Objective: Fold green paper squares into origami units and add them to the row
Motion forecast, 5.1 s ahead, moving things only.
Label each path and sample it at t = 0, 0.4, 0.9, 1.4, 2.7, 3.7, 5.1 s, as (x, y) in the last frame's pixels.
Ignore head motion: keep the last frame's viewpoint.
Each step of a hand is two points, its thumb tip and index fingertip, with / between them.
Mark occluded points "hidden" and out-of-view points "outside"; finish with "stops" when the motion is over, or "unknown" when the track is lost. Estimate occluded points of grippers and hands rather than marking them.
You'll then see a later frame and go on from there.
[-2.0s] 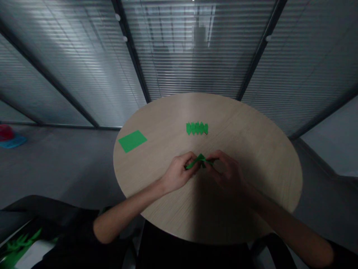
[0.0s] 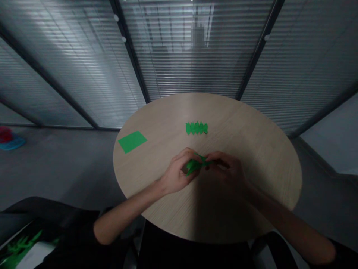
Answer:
left hand: (200, 168)/(201, 164) (201, 168)/(202, 164) (199, 163)/(197, 162) (199, 163)/(195, 163) (198, 160)/(193, 160) (198, 159)/(192, 160) (196, 165)/(195, 163)
right hand: (209, 165)/(207, 164) (206, 165)/(206, 165) (206, 164)/(206, 162) (206, 164)/(206, 163) (203, 164)/(202, 162) (202, 165)/(201, 165) (200, 165)/(199, 167)

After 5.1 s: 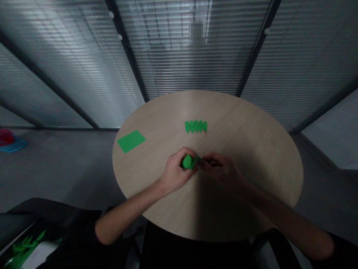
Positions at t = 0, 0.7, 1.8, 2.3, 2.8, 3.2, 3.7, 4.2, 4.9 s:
partly folded green origami paper: (191, 161) (192, 163) (198, 163) (198, 163) (199, 159) (201, 158) (201, 159) (199, 156) (203, 156)
left hand: (196, 164)/(195, 162) (198, 167)/(197, 162) (197, 174)/(205, 154) (198, 174)/(206, 154) (200, 169)/(201, 152) (198, 166)/(198, 162) (198, 168)/(200, 164) (195, 156)/(193, 159) (196, 166)/(199, 160)
right hand: (200, 164)/(199, 165) (201, 163)/(201, 166) (201, 163)/(202, 166) (201, 165)/(200, 167) (201, 160)/(202, 163) (202, 161)/(204, 166) (202, 163)/(204, 167) (206, 157)/(204, 153) (205, 161)/(206, 162)

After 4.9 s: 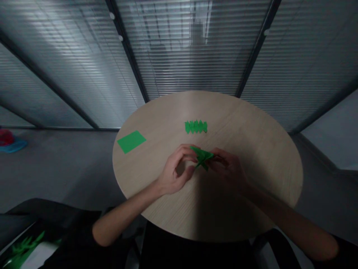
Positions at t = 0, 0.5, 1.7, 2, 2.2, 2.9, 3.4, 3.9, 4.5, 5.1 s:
partly folded green origami paper: (202, 157) (204, 159) (202, 160) (202, 161) (202, 161) (204, 165) stops
left hand: (196, 166)/(199, 160) (201, 173)/(201, 162) (198, 159)/(192, 157) (197, 158)/(189, 152) (197, 159)/(193, 154) (199, 161)/(196, 162) (198, 161)/(198, 163) (198, 161)/(197, 162) (198, 161)/(195, 160) (198, 159)/(197, 164)
right hand: (205, 161)/(205, 162) (207, 163)/(207, 164) (204, 163)/(205, 165) (204, 163)/(206, 166) (204, 163)/(206, 165) (202, 165)/(204, 167) stops

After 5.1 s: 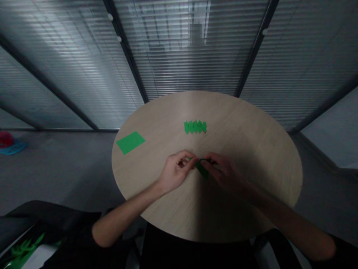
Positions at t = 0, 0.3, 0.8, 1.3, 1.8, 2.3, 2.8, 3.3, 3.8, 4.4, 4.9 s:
partly folded green origami paper: (201, 165) (201, 165) (202, 163) (201, 155) (205, 157) (204, 158) (202, 161) (204, 160) (205, 158) (206, 156) (207, 156)
left hand: (198, 160)/(197, 164) (198, 159)/(197, 164) (198, 158)/(197, 163) (191, 157)/(195, 150) (195, 159)/(198, 157) (192, 161)/(199, 161) (192, 163)/(199, 162) (194, 164)/(199, 163) (197, 163)/(198, 161) stops
right hand: (202, 162)/(204, 169) (203, 161)/(203, 167) (204, 158)/(202, 163) (207, 156)/(203, 151) (202, 165)/(200, 155) (206, 164)/(203, 157) (207, 167)/(206, 161) (206, 163)/(204, 162) (209, 162)/(206, 161) (207, 160)/(207, 161) (210, 159)/(209, 160)

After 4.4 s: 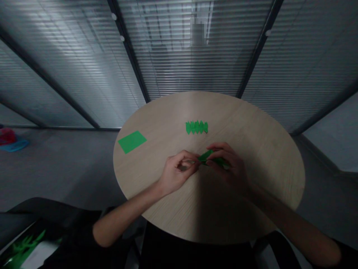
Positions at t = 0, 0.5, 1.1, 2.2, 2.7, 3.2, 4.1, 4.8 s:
left hand: (198, 164)/(197, 163) (199, 163)/(196, 162) (204, 165)/(201, 161) (203, 162)/(201, 161) (202, 163)/(197, 157) (200, 159)/(196, 160) (202, 162)/(204, 160) (201, 163)/(201, 162)
right hand: (208, 161)/(208, 161) (211, 160)/(211, 161) (209, 160)/(210, 162) (211, 158)/(214, 161) (213, 158)/(216, 161) (212, 158)/(215, 161) (209, 159)/(211, 162) (205, 159)/(207, 154)

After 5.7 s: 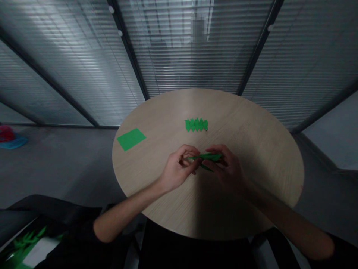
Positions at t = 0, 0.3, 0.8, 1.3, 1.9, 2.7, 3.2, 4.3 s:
left hand: (201, 161)/(197, 156) (202, 162)/(199, 157) (201, 162)/(198, 156) (200, 159)/(199, 155) (202, 163)/(199, 155) (198, 159)/(199, 158) (196, 157)/(198, 155) (201, 161)/(198, 166)
right hand: (203, 162)/(207, 153) (202, 165)/(205, 154) (205, 163)/(205, 154) (205, 162)/(209, 150) (208, 160)/(209, 150) (211, 157)/(214, 148) (212, 156)/(215, 147) (209, 160)/(212, 150)

